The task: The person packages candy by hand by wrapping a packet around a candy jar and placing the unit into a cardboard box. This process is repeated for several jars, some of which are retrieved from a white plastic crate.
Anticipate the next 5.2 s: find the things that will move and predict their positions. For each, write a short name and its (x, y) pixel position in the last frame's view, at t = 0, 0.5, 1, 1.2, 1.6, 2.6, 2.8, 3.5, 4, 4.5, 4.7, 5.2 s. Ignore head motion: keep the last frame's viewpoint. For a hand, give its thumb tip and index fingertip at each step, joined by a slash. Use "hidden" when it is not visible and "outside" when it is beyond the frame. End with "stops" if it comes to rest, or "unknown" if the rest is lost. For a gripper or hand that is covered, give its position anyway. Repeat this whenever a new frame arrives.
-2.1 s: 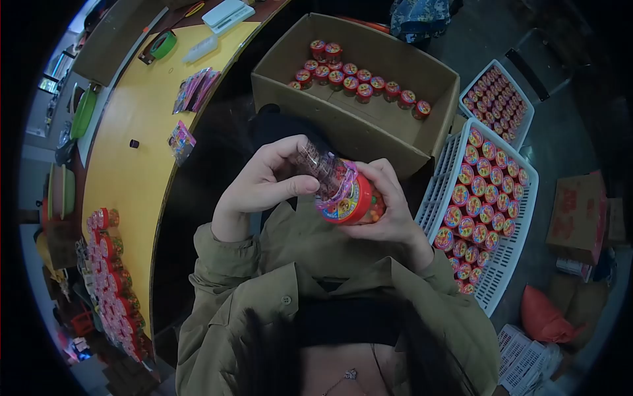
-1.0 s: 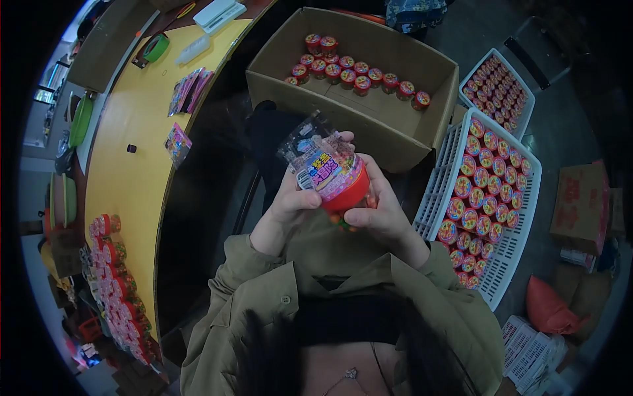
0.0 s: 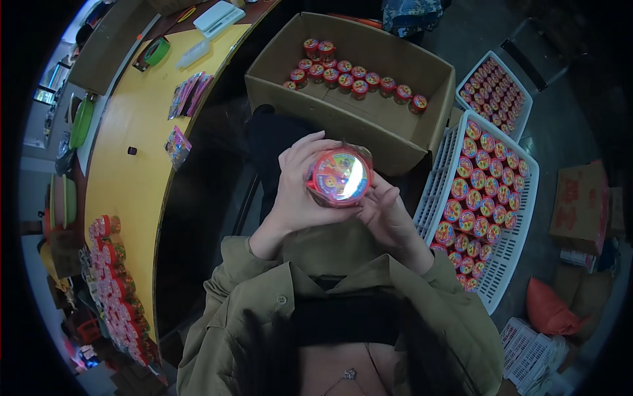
red-lidded candy jar: (340, 178) (365, 194) (490, 244) (459, 244) stops
pink printed plastic sleeve: (339, 182) (364, 197) (487, 247) (456, 247) hidden hidden hidden hidden hidden hidden hidden hidden
red-lidded candy jar: (359, 89) (359, 89) (359, 89) (359, 89) (359, 89) (355, 87) (358, 92) (362, 101) (312, 152) (318, 151) (312, 152) (322, 174)
pink printed plastic sleeve: (178, 148) (178, 148) hidden hidden hidden (178, 142) (195, 126) (276, 142) (262, 162) (274, 152) (255, 151) (278, 163)
left hand: (352, 205)/(337, 148) (367, 210)/(365, 170) (186, 113)/(171, 96) (170, 134)/(167, 120) (181, 137)/(173, 125) (163, 158)/(159, 156) (174, 143)/(167, 137) (273, 151)/(273, 155) (259, 155)/(252, 154) (270, 159)/(271, 160) (247, 148)/(253, 146) (270, 160)/(273, 159)
right hand: (395, 184)/(348, 168) (380, 193)/(365, 171) (494, 248)/(494, 241) (463, 249)/(460, 247) (460, 245)/(456, 243) (357, 97)/(358, 79) (362, 101)/(364, 84) (379, 109)/(363, 83) (322, 149)/(305, 133) (332, 167)/(312, 135) (312, 181)/(319, 128) (316, 197)/(317, 140)

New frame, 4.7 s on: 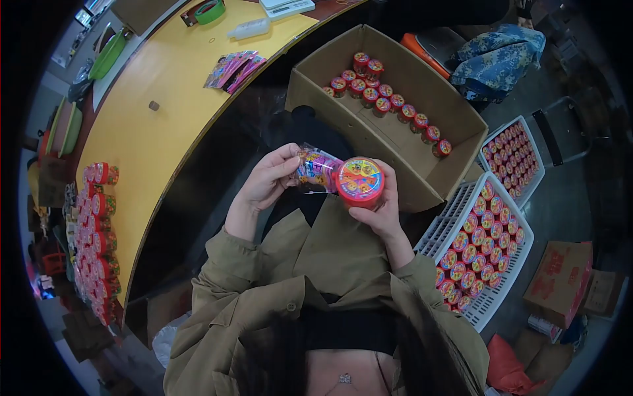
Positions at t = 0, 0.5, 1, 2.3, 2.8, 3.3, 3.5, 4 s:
red-lidded candy jar: (360, 182) (365, 207) (374, 209) (378, 206) (391, 220) (486, 291) (482, 306) hidden
pink printed plastic sleeve: (316, 169) (343, 193) (354, 182) (373, 209) (386, 222) (481, 292) (478, 307) hidden
left hand: (296, 156)/(302, 155) (327, 182)/(327, 180) (350, 216)/(341, 143) (373, 229)/(378, 185) (383, 230)/(392, 195) (283, 106)/(267, 72) (200, 87)/(206, 71) (213, 90)/(206, 86)
right hand: (352, 210)/(371, 159) (349, 224)/(371, 173) (349, 227)/(384, 177) (400, 215)/(380, 198) (406, 226)/(394, 202) (487, 295)/(489, 285) (484, 309)/(480, 308) (482, 295)/(486, 290)

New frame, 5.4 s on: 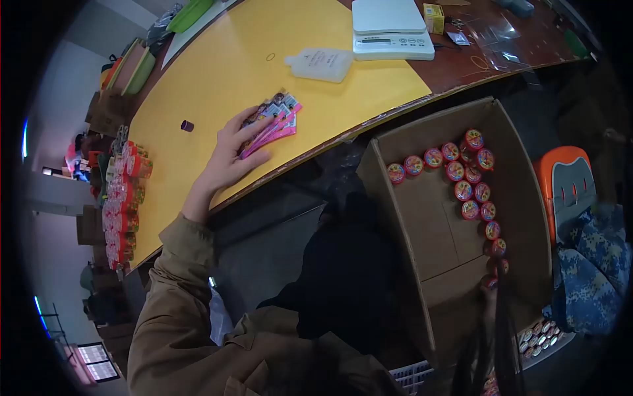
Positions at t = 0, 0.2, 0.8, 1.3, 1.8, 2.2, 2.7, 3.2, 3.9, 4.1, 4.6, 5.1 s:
red-lidded candy jar: (490, 282) (483, 285) (515, 317) outside outside outside outside outside outside outside outside outside
pink printed plastic sleeve: hidden (254, 122) (256, 116) (220, 195) (315, 362) (309, 349) (303, 364) (311, 368) (312, 374) (310, 381) outside (307, 377)
left hand: (265, 151)/(270, 119) (247, 136)/(237, 114) (234, 116)/(233, 114) (211, 193)/(223, 201) (304, 355)/(300, 353) (302, 346)/(299, 339) (298, 359)/(305, 355) (305, 368)/(299, 364) (303, 374)/(315, 372) (298, 373)/(315, 371) outside (299, 387)/(312, 383)
right hand: (480, 291)/(501, 280) (473, 288)/(494, 280) (502, 324)/(524, 319) outside/(449, 388) outside/(338, 374) outside/(349, 386) outside/(353, 384) unknown

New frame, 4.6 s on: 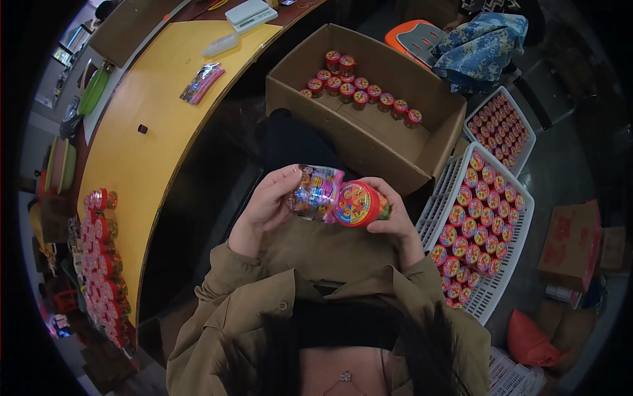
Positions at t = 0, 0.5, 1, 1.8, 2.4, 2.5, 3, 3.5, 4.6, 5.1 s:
red-lidded candy jar: (362, 204) (377, 202) (359, 224) (366, 202) (368, 197) (366, 202) (367, 201) (373, 197) (351, 224) (350, 216)
pink printed plastic sleeve: (315, 193) (316, 180) (322, 191) (330, 182) (333, 178) (333, 185) (335, 182) (343, 168) (325, 186) (328, 187)
left hand: (302, 171)/(315, 178) (322, 206)/(326, 189) (320, 208)/(331, 187) (316, 216)/(328, 194) (333, 210)/(338, 186) (336, 212)/(341, 186) (335, 219)/(336, 187) (350, 204)/(346, 160) (331, 239)/(365, 177) (337, 231)/(357, 164)
right hand: (368, 230)/(361, 182) (391, 224)/(371, 179) (361, 252)/(353, 188) (355, 232)/(358, 182) (358, 224)/(366, 170) (352, 225)/(367, 168) (349, 222)/(369, 177) (360, 217)/(378, 171) (376, 219)/(335, 190) (355, 224)/(341, 186)

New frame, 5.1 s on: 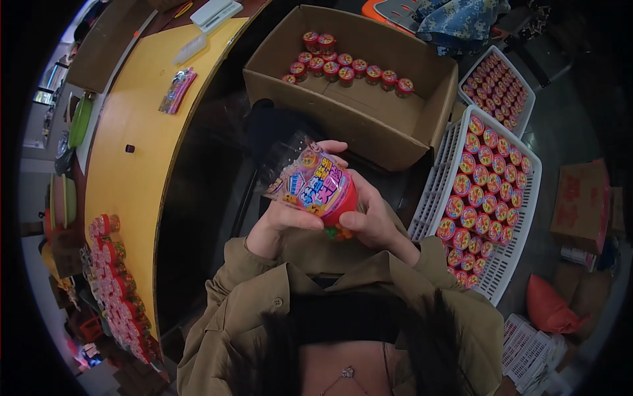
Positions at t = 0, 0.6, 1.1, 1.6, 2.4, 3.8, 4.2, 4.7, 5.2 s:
red-lidded candy jar: (335, 207) (336, 217) (344, 203) (341, 197) (338, 199) (345, 190) (341, 213) (339, 179) (318, 195)
pink printed plastic sleeve: (307, 178) (314, 189) (330, 170) (323, 163) (315, 194) (333, 171) (334, 190) (339, 184) (318, 201)
left hand: (320, 227)/(335, 148) (324, 245)/(352, 178) (344, 216)/(350, 163) (332, 180)/(309, 129) (318, 227)/(310, 194) (344, 201)/(341, 160) (322, 202)/(344, 169) (325, 197)/(351, 169) (310, 180)/(336, 163)
right hand: (341, 216)/(325, 173) (350, 218)/(318, 184) (377, 187)/(331, 176) (364, 181)/(331, 176) (328, 218)/(345, 170) (329, 212)/(369, 162) (337, 224)/(377, 162) (328, 208)/(375, 133) (315, 227)/(334, 159)

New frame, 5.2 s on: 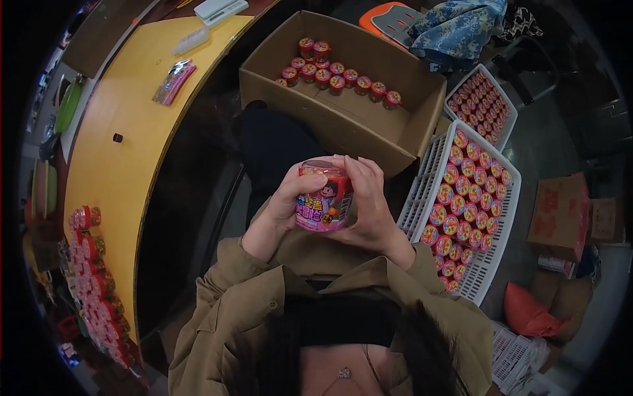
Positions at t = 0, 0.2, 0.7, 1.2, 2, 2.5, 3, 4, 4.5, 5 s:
red-lidded candy jar: (323, 193) (322, 198) (312, 176) (311, 178) (358, 222) (392, 226) (457, 254) hidden hidden hidden
pink printed plastic sleeve: (323, 199) (322, 203) (312, 180) (313, 184) (357, 226) (389, 228) (455, 257) hidden hidden hidden
red-lidded candy jar: (281, 82) (281, 82) (281, 82) (281, 82) (281, 82) (281, 82) (281, 82) (281, 82) (271, 93) (332, 86)
stack of pink printed sleeves: (174, 82) (174, 82) (174, 82) (174, 82) (174, 82) (174, 82) (174, 82) (177, 72) (167, 115) (170, 110)
left hand: (317, 178)/(340, 164) (317, 183)/(340, 160) (301, 174)/(326, 157) (300, 184)/(327, 158) (357, 243)/(387, 204) (393, 251)/(418, 210) (175, 103)/(165, 87) (175, 85)/(173, 71) (159, 119)/(153, 113) (154, 104)/(151, 107)
right hand: (317, 225)/(344, 159) (317, 228)/(338, 168) (324, 214)/(339, 179) (336, 212)/(349, 177) (360, 227)/(360, 192) (404, 232)/(398, 207) (462, 255)/(461, 250) (322, 92)/(327, 86) (273, 101)/(270, 95) (335, 95)/(340, 80)

